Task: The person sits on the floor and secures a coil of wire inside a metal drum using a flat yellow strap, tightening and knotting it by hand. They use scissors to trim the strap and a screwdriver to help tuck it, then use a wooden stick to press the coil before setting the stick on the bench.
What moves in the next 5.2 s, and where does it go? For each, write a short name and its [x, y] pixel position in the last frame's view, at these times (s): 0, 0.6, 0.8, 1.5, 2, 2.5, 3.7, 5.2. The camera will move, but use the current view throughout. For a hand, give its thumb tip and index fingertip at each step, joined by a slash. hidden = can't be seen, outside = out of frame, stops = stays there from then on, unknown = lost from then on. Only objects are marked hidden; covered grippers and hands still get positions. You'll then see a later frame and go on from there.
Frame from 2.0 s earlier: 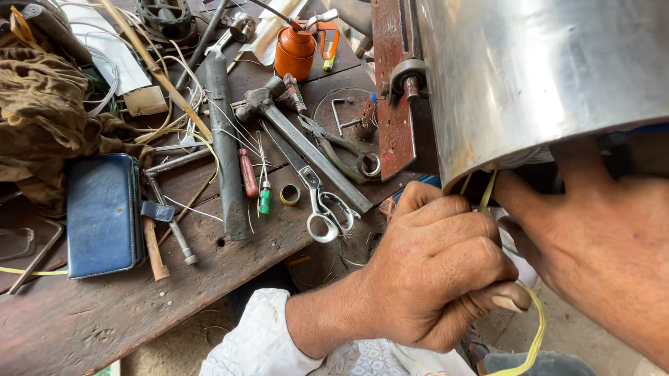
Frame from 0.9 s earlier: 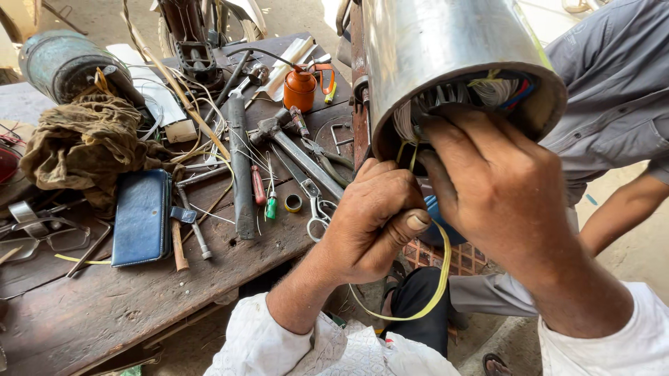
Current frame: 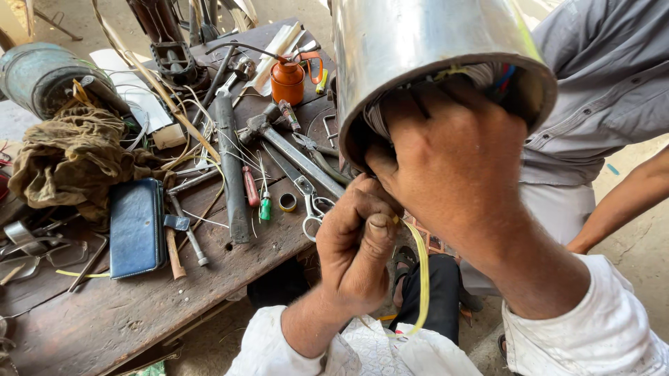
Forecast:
flat yellow strap: [423, 266] [424, 262] [429, 258] [419, 259] [431, 259] [436, 260] [402, 251] [417, 298]
left hand: [387, 218]/[395, 228] [398, 214]/[398, 223] [401, 215]/[397, 228] [391, 210]/[389, 223] [394, 205]/[399, 222] [392, 208]/[389, 221] [353, 216]/[360, 218] [380, 153]/[349, 128]
right hand: [371, 136]/[394, 120] [415, 148]/[414, 128] [421, 141]/[411, 124] [424, 149]/[418, 139] [404, 149]/[411, 133] [412, 148]/[410, 131] [400, 208]/[395, 199] [435, 287]/[417, 271]

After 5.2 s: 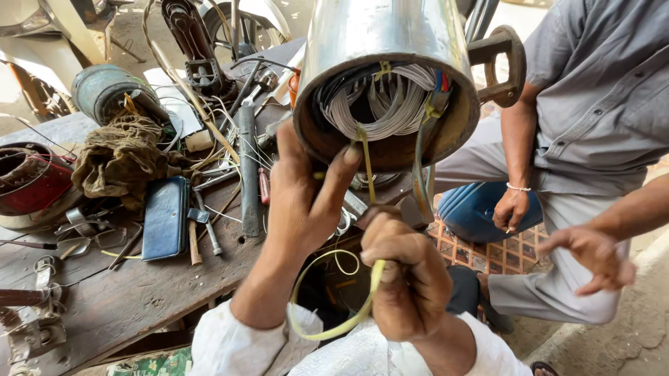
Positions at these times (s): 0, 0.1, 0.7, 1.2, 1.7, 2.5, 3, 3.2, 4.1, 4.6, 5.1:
flat yellow strap: [374, 280] [374, 277] [375, 240] [354, 242] [354, 202] [350, 228] [358, 235] [356, 229] [330, 181] [343, 239] [347, 247]
left hand: [349, 148]/[322, 126] [351, 177]/[347, 157] [362, 231]/[359, 221] [361, 211]/[370, 196] [344, 221]/[350, 218] [328, 204]/[335, 203] [343, 206]/[343, 208] [349, 219]/[350, 211] [333, 211]/[341, 212] [329, 208]/[324, 200] [363, 214]/[336, 216]
right hand: [386, 269]/[374, 255] [410, 270]/[395, 257] [344, 358]/[353, 338] outside/[326, 371] [382, 234]/[371, 195] [345, 174]/[293, 166] [326, 173]/[307, 156] [364, 172]/[348, 152] [350, 155]/[303, 166] [314, 162]/[317, 144] [372, 246]/[381, 236]

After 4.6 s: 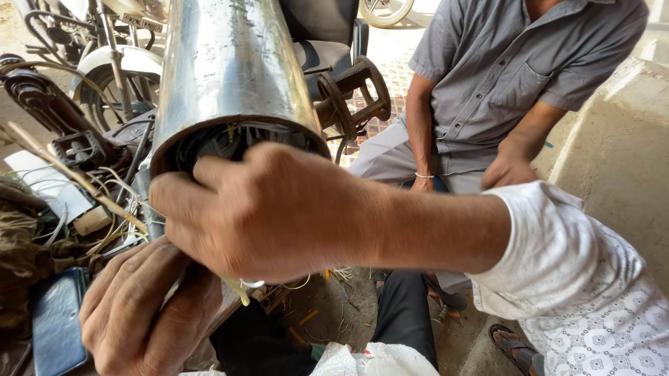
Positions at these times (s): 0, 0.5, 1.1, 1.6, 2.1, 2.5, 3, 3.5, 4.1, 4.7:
flat yellow strap: [237, 289] [235, 299] [235, 311] [239, 289] [220, 282] [211, 334] [215, 314] [211, 331] [259, 339] [287, 294]
left hand: [222, 262]/[210, 256] [254, 258]/[225, 270] [261, 300]/[260, 282] [262, 273]/[254, 269] [242, 237]/[239, 220] [261, 274]/[246, 264] [216, 267]/[248, 264] [224, 276]/[240, 276] [291, 269]/[260, 274] [297, 270]/[278, 258]
right hand: [183, 225]/[183, 206] [249, 293]/[257, 281] [297, 219]/[301, 235] [286, 156]/[300, 164] [237, 269]/[246, 252] [289, 228]/[257, 193] [303, 195]/[287, 186] [306, 209]/[269, 194] [294, 163]/[275, 160] [269, 169]/[246, 151]

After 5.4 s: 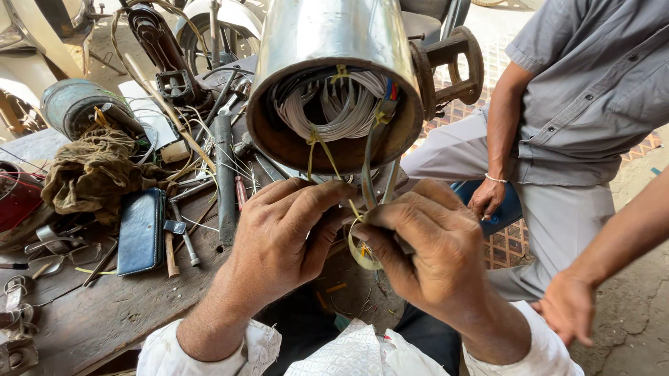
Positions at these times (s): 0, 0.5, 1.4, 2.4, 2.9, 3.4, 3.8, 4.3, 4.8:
flat yellow strap: [358, 219] [349, 227] [323, 217] [318, 195] [317, 152] [370, 146] [407, 156] [410, 154] [398, 138]
left hand: [344, 217]/[350, 188] [341, 230]/[346, 212] [334, 247]/[345, 235] [314, 232]/[319, 201] [306, 185]/[296, 166] [261, 159]/[248, 165] [265, 183]/[252, 188] [337, 227]/[334, 211] [390, 230]/[400, 209]
right hand: [355, 227]/[373, 218] [358, 265]/[372, 202] [344, 233]/[320, 178] [325, 196]/[324, 177] [314, 185]/[304, 155] [422, 134]/[444, 138] [448, 163]/[469, 172] [410, 164]/[414, 150] [407, 137]/[392, 122]

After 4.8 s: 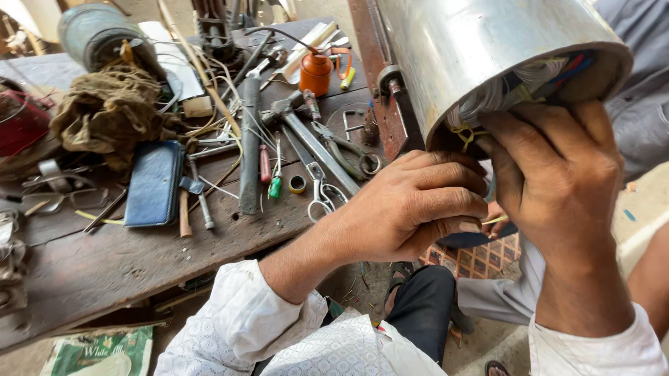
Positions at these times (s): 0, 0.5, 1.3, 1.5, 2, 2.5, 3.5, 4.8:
flat yellow strap: [481, 136] [517, 140] [554, 173] [485, 214] [463, 202] stops
white-handled scissors: [316, 173] [316, 173] [316, 173] [316, 173] [316, 173] [316, 173] [349, 188] [403, 292]
steel drum with wire coil: [502, 57] [502, 57] [502, 57] [502, 57] [502, 57] [502, 57] [542, 104] [456, 64]
left hand: [461, 227]/[485, 208] [465, 230]/[481, 204] [464, 227]/[454, 217] [420, 207]/[411, 204] [516, 365]/[523, 322] outside/[601, 354] [490, 84]/[484, 36] [372, 186]/[359, 176]
right hand: [495, 136]/[492, 117] [506, 123]/[512, 123] [502, 140]/[525, 133] [468, 236]/[451, 209] [355, 299]/[352, 272] [351, 284]/[347, 254] [323, 231]/[329, 213] [407, 340]/[417, 336]

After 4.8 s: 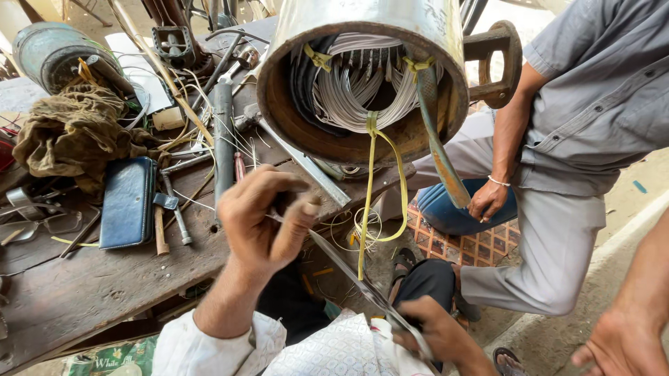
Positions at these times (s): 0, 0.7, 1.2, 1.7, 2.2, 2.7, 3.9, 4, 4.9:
flat yellow strap: [385, 198] [343, 196] [313, 182] [297, 174] [180, 174] [259, 231] [288, 245] [296, 238] [337, 171]
white-handled scissors: [374, 295] [408, 306] [373, 251] [366, 249] [333, 254] [301, 195] [286, 179] stops
left hand: [316, 193]/[307, 182] [347, 215]/[337, 236] [298, 202]/[298, 231] [276, 190]/[286, 226] [167, 193]/[201, 209] [253, 244]/[271, 257] [234, 195]/[259, 204] [230, 176]/[246, 179] [272, 102]/[250, 25]
right hand: [392, 339]/[402, 334] [443, 358]/[409, 313] [408, 296]/[367, 281] [395, 302]/[363, 285] [339, 298]/[354, 289] [300, 214]/[309, 227] [331, 273]/[335, 269] [352, 254]/[357, 249] [391, 156]/[457, 106]

